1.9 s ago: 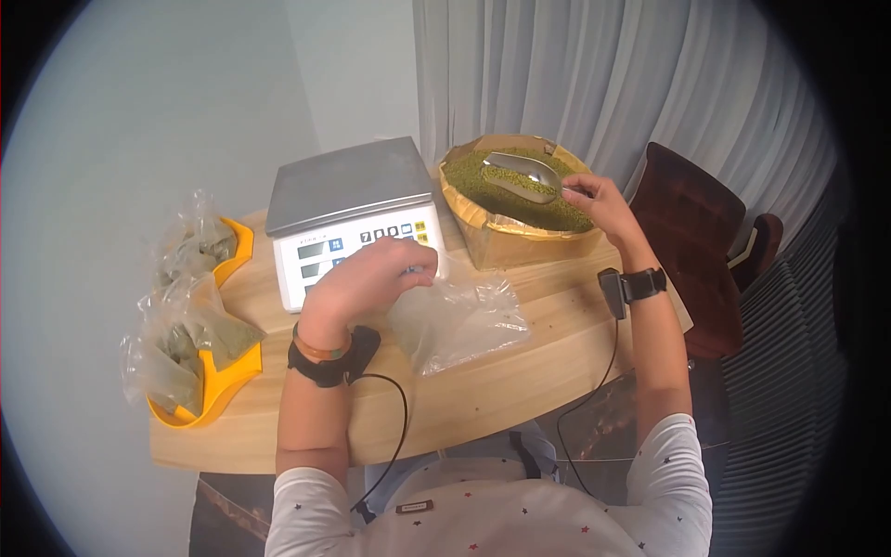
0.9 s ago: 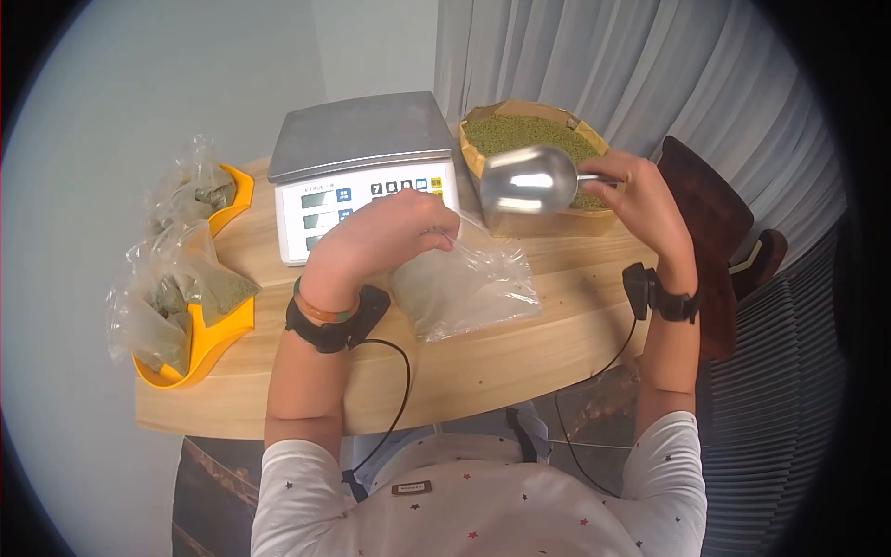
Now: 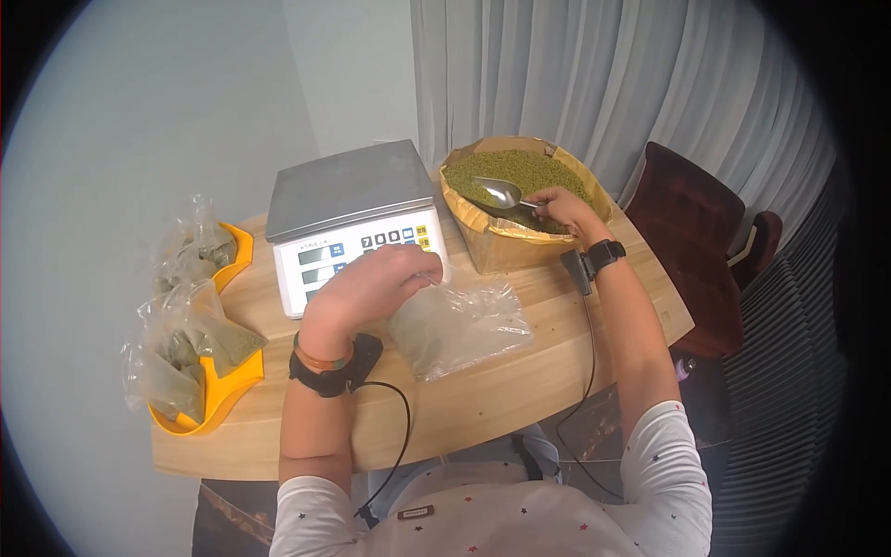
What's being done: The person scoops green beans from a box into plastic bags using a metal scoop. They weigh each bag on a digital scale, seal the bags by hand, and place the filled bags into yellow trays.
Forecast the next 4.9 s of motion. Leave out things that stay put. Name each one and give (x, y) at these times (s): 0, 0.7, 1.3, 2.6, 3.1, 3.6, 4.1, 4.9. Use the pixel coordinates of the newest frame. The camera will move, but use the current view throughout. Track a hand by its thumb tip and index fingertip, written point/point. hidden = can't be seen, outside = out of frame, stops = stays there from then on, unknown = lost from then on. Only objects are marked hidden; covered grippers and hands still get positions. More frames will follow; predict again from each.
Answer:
metal scoop: (504, 195) (520, 187) (479, 272) (503, 200) (521, 179) (498, 233) (476, 272) (508, 200)
right hand: (533, 214)/(523, 203) (558, 205)/(552, 196) (533, 258)/(519, 246) (533, 213)/(518, 204) (551, 199)/(547, 191) (546, 230)/(536, 220) (529, 256)/(517, 242) (545, 208)/(528, 195)

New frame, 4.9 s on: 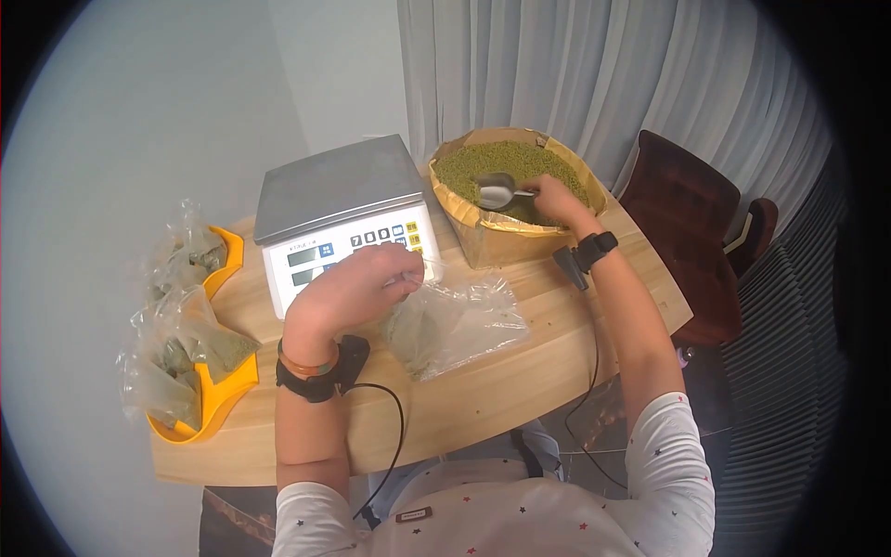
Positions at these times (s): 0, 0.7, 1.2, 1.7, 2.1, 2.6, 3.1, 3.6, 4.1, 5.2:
metal scoop: (500, 192) (512, 173) (495, 224) (462, 264) (518, 186) (539, 208) stops
clear plastic bag: (415, 323) (416, 323) (419, 320) (420, 321) (417, 320) (406, 297) (380, 205) (316, 176) stops
clear plastic bag: hidden hidden hidden hidden hidden (485, 325) (485, 325) (475, 345) (458, 295) (423, 329)
left hand: (415, 288)/(413, 278) (414, 289)/(416, 280) (415, 289)/(414, 281) (413, 290)/(415, 285) (412, 282)/(411, 284) (406, 257)/(404, 253) (352, 112)/(346, 118) (301, 120)/(297, 120) (393, 244)/(369, 229) (357, 282)/(351, 279)
right hand: (538, 200)/(521, 187) (545, 192)/(541, 184) (546, 218)/(534, 206) (515, 251)/(497, 237) (564, 192)/(552, 178) (576, 212)/(563, 202) (491, 308)/(481, 286) (484, 305)/(482, 302) (470, 278)/(472, 279) (495, 330)/(495, 323)

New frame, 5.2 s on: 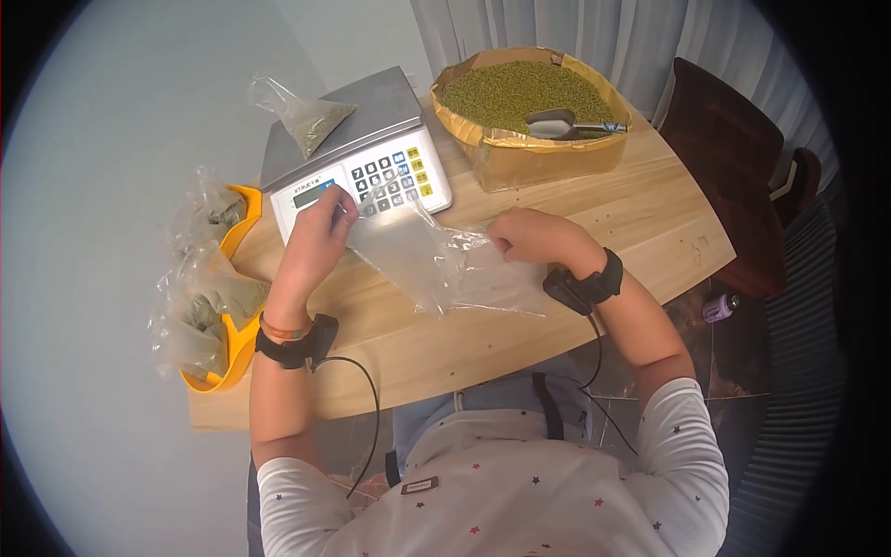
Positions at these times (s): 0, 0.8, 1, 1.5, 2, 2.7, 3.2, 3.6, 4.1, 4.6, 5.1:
clear plastic bag: (308, 117) (308, 117) (308, 117) (308, 117) (314, 115) (232, 177) (192, 335) stops
clear plastic bag: (406, 253) (412, 271) (416, 275) (396, 275) (412, 310) (417, 320) (427, 347) (415, 326) (417, 302) (422, 263) (434, 247)
left hand: (351, 213)/(346, 211) (363, 225)/(358, 224) (366, 226)/(364, 223) (387, 200)/(385, 190) (304, 98)/(274, 120) (214, 145)/(225, 164) (183, 304)/(184, 314) (202, 315)/(183, 307) (411, 242)/(408, 228) (421, 212)/(421, 210) (433, 215)/(428, 213)
right hand: (511, 257)/(510, 249) (511, 246)/(509, 246) (510, 171)/(510, 166) (446, 232)/(435, 204) (454, 237)/(455, 239) (453, 244)/(455, 247) (455, 272)/(456, 274) (454, 258)/(439, 249) (454, 238)/(445, 230) (476, 234)/(476, 234) (584, 132)/(591, 121)

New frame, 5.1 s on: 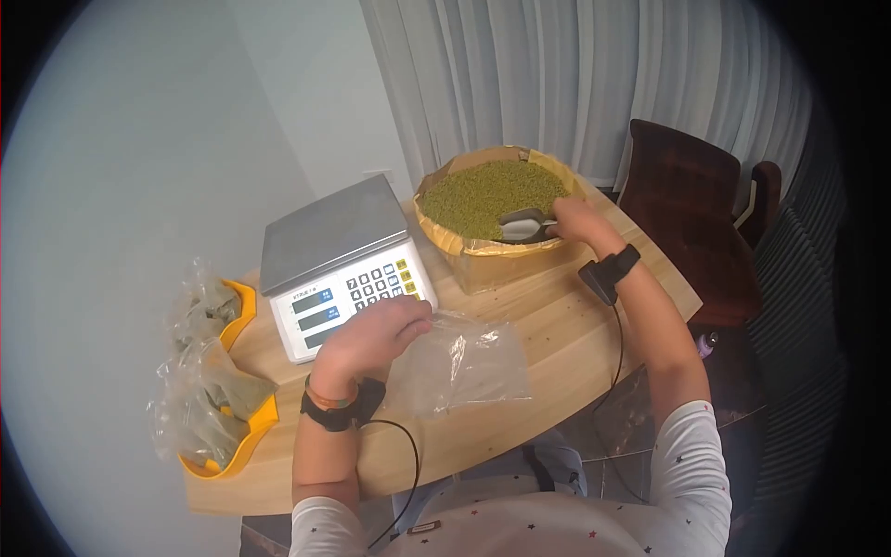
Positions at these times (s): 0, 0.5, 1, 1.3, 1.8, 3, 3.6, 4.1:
metal scoop: (526, 226) (511, 210) (496, 190) (507, 186) (477, 270) (497, 205) (482, 193) (488, 204)
clear plastic bag: (436, 362) (428, 359) (430, 367) (424, 367) (419, 366) (407, 368) stops
left hand: (426, 326)/(420, 323) (417, 328)/(409, 324) (420, 334)/(416, 330) (424, 331)/(422, 324) (424, 331)/(422, 323) (414, 327)/(407, 325) (414, 329)/(411, 326) (406, 333)/(406, 329)
right hand: (551, 227)/(557, 215) (540, 213)/(531, 206) (525, 213)/(517, 211) (535, 206)/(535, 203) (521, 259)/(509, 251) (532, 208)/(519, 199) (510, 213)/(506, 207) (530, 215)/(524, 208)

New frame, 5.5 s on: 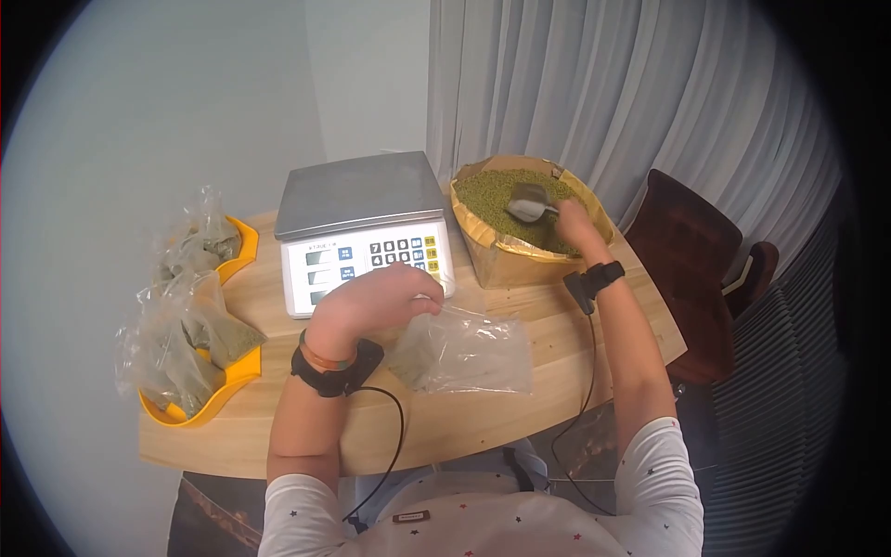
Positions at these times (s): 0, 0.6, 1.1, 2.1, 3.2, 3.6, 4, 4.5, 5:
metal scoop: (530, 207) (504, 202) (524, 192) (489, 273) (498, 205) (521, 196) (515, 229) (480, 288) (535, 192)
right hand: (561, 220)/(549, 208) (533, 229)/(520, 218) (556, 220)/(550, 208) (554, 257)/(534, 245) (530, 231)/(514, 219) (548, 219)/(543, 211) (560, 237)/(550, 229) (536, 274)/(520, 264) (579, 209)/(571, 199)

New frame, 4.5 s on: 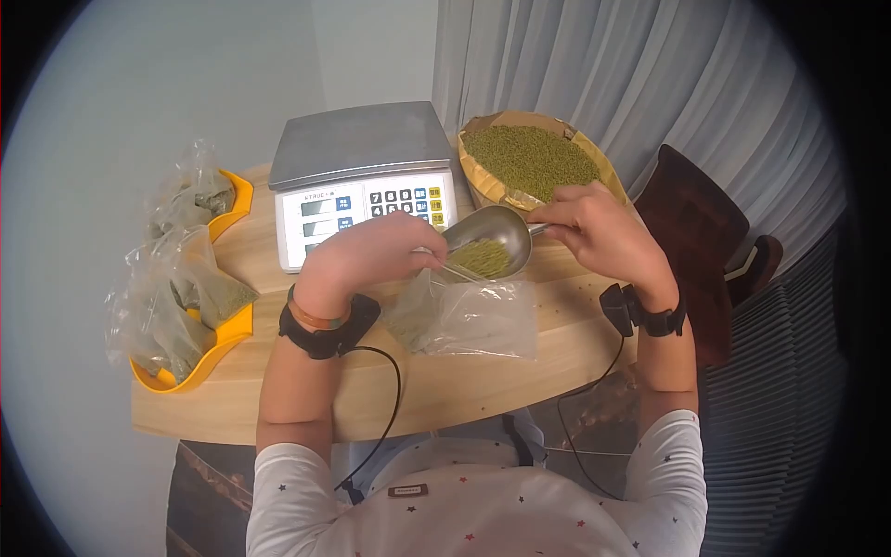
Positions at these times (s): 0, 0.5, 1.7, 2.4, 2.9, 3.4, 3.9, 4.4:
metal scoop: (490, 244) (550, 148) (538, 157) (497, 236) (496, 223) (548, 194) (558, 195) (558, 195)
clear plastic bag: (422, 306) (420, 307) (424, 308) (422, 308) (424, 307) (425, 303) (426, 180) (362, 126)
left hand: (435, 264)/(437, 262) (433, 264)/(434, 262) (433, 266)/(431, 261) (435, 265)/(436, 263) (432, 263)/(427, 264) (437, 259)/(428, 255) (407, 92)/(400, 95) (358, 62)/(350, 62)
right hand: (552, 233)/(535, 221) (596, 171)/(588, 160) (563, 179)/(561, 183) (545, 226)/(532, 214) (550, 216)/(542, 201) (587, 207)/(569, 193) (545, 229)/(534, 220) (497, 282)/(490, 267)

